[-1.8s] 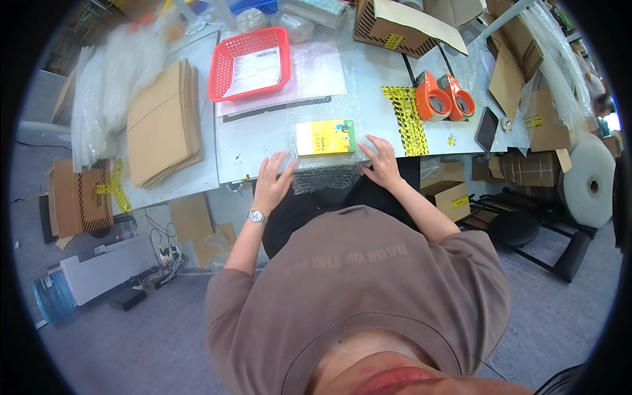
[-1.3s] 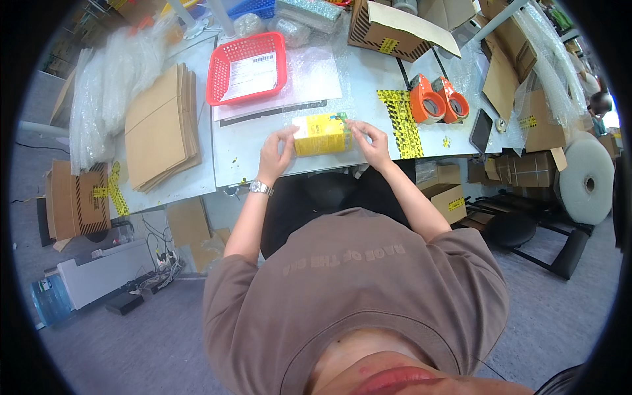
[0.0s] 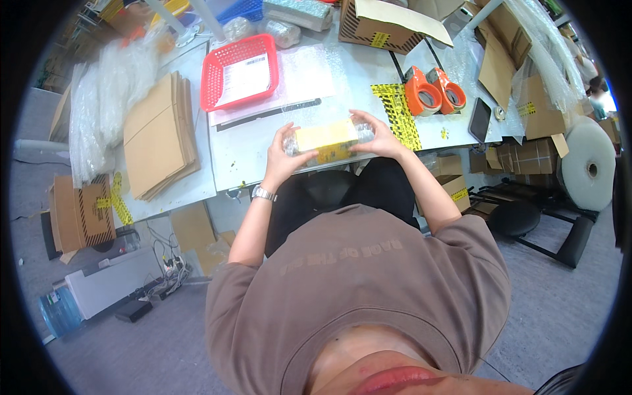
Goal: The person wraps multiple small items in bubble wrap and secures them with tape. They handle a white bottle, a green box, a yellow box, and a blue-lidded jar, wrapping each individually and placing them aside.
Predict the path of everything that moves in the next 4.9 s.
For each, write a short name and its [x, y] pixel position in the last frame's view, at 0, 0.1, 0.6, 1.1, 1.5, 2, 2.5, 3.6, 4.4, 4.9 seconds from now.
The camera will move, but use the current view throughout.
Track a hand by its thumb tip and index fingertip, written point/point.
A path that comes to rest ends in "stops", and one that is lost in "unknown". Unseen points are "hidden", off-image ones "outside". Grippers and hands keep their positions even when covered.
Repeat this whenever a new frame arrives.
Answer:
yellow product box: [327, 139] [326, 136] [317, 126] [337, 147] [328, 130] [338, 130] [336, 129] [325, 103] [326, 104] [319, 103]
clear bubble wrap sheet: [324, 123] [323, 122] [315, 118] [337, 143] [328, 126] [330, 126] [334, 126] [325, 103] [332, 103] [325, 100]
orange tape dispenser: [422, 94] [422, 94] [422, 94] [422, 94] [422, 94] [422, 94] [422, 94] [422, 94] [424, 92] [419, 124]
left hand: [315, 151]/[294, 125] [311, 138]/[291, 124] [307, 119]/[287, 114] [331, 163]/[319, 134] [325, 136]/[321, 117] [300, 97]/[296, 101] [321, 112]/[316, 96] [319, 121]/[326, 98] [325, 128]/[311, 86] [327, 122]/[306, 87]
right hand: [352, 148]/[349, 113] [348, 135]/[350, 109] [330, 141]/[319, 101] [349, 162]/[339, 125] [339, 149]/[325, 113] [339, 140]/[331, 106] [353, 143]/[331, 116] [341, 116]/[333, 98] [399, 100]/[426, 82] [435, 138]/[415, 103]

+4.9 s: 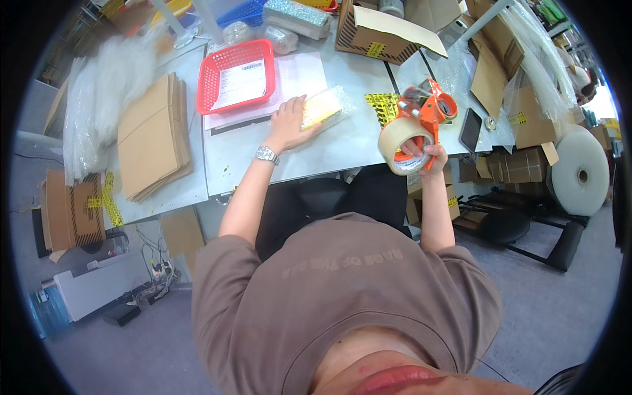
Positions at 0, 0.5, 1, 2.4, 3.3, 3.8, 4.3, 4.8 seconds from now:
yellow product box: [314, 111] [314, 113] [319, 108] [314, 107] [337, 127] [339, 134] [341, 138] [339, 143]
clear bubble wrap sheet: [320, 108] [316, 108] [325, 106] [314, 107] [337, 125] [339, 133] [341, 138] [339, 143]
orange tape dispenser: [413, 133] [343, 117] [353, 151] [402, 107] stops
left hand: [321, 129]/[303, 94] [321, 133]/[305, 93] [317, 130]/[317, 96] [326, 126]/[310, 91] [315, 120]/[314, 129] [331, 136]/[334, 114] [332, 145]/[335, 127] [339, 124]/[335, 112]
right hand: [428, 147]/[409, 113] [346, 135]/[343, 108] [354, 168]/[353, 140] [356, 135]/[361, 112] [359, 115]/[355, 111] [351, 130]/[345, 110] [353, 134]/[348, 120] [350, 132]/[355, 131]

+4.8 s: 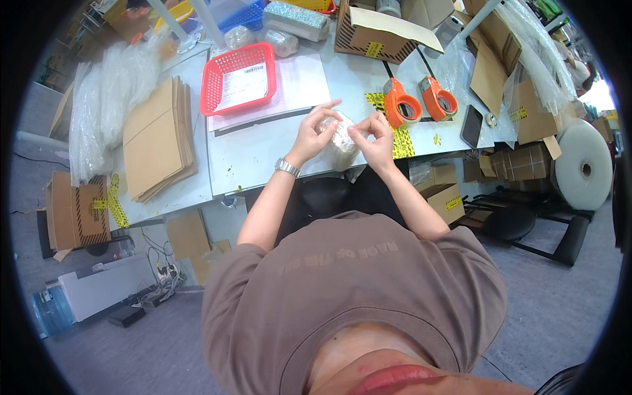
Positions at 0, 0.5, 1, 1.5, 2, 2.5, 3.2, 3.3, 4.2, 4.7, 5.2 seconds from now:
yellow product box: [340, 141] [339, 145] [336, 141] [348, 137] [350, 132] [344, 133] [350, 132] [352, 136] [344, 136] [343, 134] [351, 114]
clear bubble wrap sheet: [340, 141] [339, 145] [336, 141] [348, 137] [353, 130] [344, 133] [350, 132] [352, 136] [344, 136] [343, 134] [353, 117]
orange tape dispenser: [401, 105] [401, 105] [401, 105] [401, 105] [402, 100] [411, 130] [440, 147] [439, 141] [403, 145] [403, 144] [406, 177]
left hand: [338, 123]/[335, 111] [341, 129]/[340, 125] [331, 139]/[330, 119] [346, 141]/[344, 125] [359, 138]/[358, 128] [377, 138]/[374, 130] [377, 132]/[374, 123] [380, 143]/[378, 136] [377, 145]/[372, 134] [376, 141]/[372, 130] [336, 106]/[332, 94]
right hand: [350, 130]/[355, 129] [349, 141]/[360, 110] [348, 141]/[345, 123] [364, 137]/[357, 125] [385, 113]/[405, 88] [413, 123]/[411, 115] [457, 146]/[441, 131] [457, 138]/[440, 124] [407, 147]/[409, 130] [407, 145]/[408, 129] [412, 183]/[418, 158]

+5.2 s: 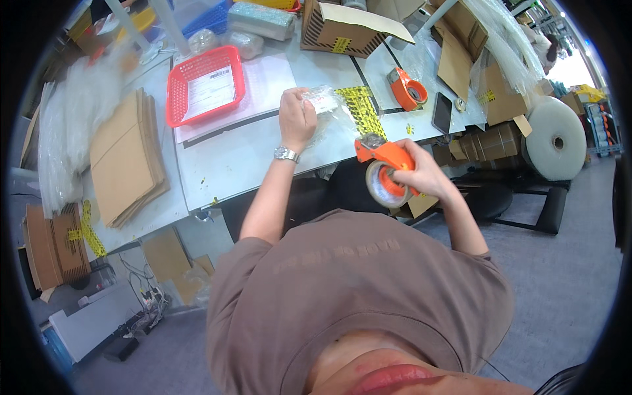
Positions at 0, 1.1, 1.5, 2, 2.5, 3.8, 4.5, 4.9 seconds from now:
yellow product box: [324, 112] [297, 120] [300, 112] [314, 129] [312, 126] [308, 119] [306, 122] [305, 116]
clear bubble wrap sheet: [326, 115] [298, 122] [302, 111] [313, 126] [311, 124] [308, 119] [306, 122] [305, 116]
orange tape dispenser: [387, 169] [379, 99] stops
left hand: [308, 105]/[303, 92] [307, 116]/[292, 78] [292, 124]/[261, 99] [305, 129]/[285, 113] [308, 121]/[294, 113] [298, 115]/[304, 100] [294, 106]/[295, 107] [301, 115]/[300, 104]
right hand: [394, 174]/[396, 150] [366, 115]/[373, 87] [334, 115]/[333, 103] [312, 124]/[326, 111] [310, 115]/[329, 111] [320, 113]/[312, 104] [317, 143]/[307, 100] [316, 111]/[310, 101]

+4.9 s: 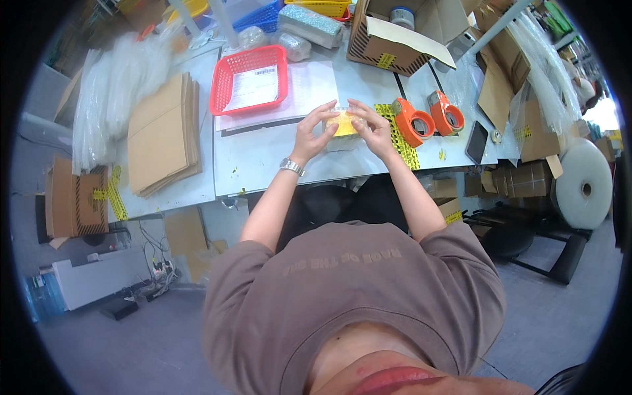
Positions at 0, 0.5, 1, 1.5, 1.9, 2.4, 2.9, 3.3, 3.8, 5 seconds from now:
yellow product box: [342, 125] [364, 122] [367, 132] [366, 138] [364, 137] [361, 134] [366, 122] [373, 123] [367, 129] [346, 113]
clear bubble wrap sheet: [342, 125] [364, 122] [367, 132] [366, 138] [364, 137] [361, 134] [366, 122] [373, 123] [367, 129] [346, 113]
orange tape dispenser: [413, 122] [416, 122] [427, 118] [427, 138] [423, 142] [424, 141] [406, 178] [411, 177] [407, 171] [408, 119]
left hand: [337, 124]/[338, 113] [359, 124]/[357, 112] [384, 138]/[384, 126] [395, 148]/[399, 136] [396, 145]/[394, 118] [384, 132]/[384, 107] [376, 117]/[373, 105] [376, 123]/[374, 108] [390, 129]/[374, 109] [353, 138]/[337, 92]
right hand: [353, 123]/[348, 112] [387, 113]/[392, 103] [432, 128]/[436, 108] [436, 130]/[429, 123] [429, 135]/[425, 130] [432, 139]/[429, 129] [407, 178]/[406, 155] [421, 171]/[410, 155] [404, 174]/[399, 159] [346, 127]/[360, 95]

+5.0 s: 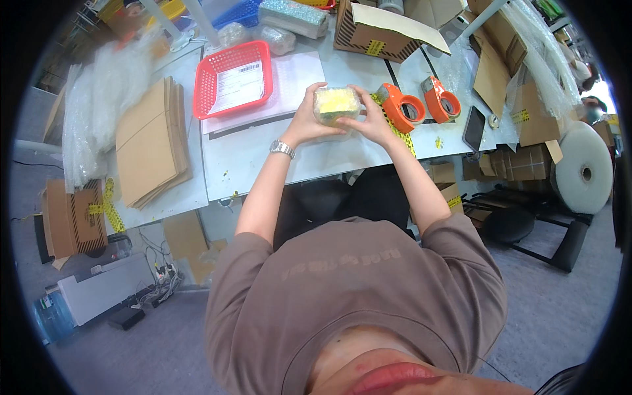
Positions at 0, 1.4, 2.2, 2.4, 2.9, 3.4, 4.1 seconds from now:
yellow product box: [336, 106] [265, 30] stops
clear bubble wrap sheet: [336, 106] [265, 30] stops
clear bubble wrap sheet: [455, 69] [455, 69] [455, 69] [455, 69] [455, 69] [455, 69] [510, 57]
left hand: [344, 132]/[325, 85] [284, 157]/[278, 148] [275, 155]/[269, 149] [273, 155]/[267, 148] [269, 160]/[263, 153] [267, 159]/[261, 153] [271, 156]/[266, 150]
right hand: [337, 121]/[350, 86] [354, 106]/[358, 93] [370, 143]/[369, 137] [397, 129]/[398, 123] [529, 93]/[541, 102] [503, 129]/[513, 137] [514, 85]/[513, 76]

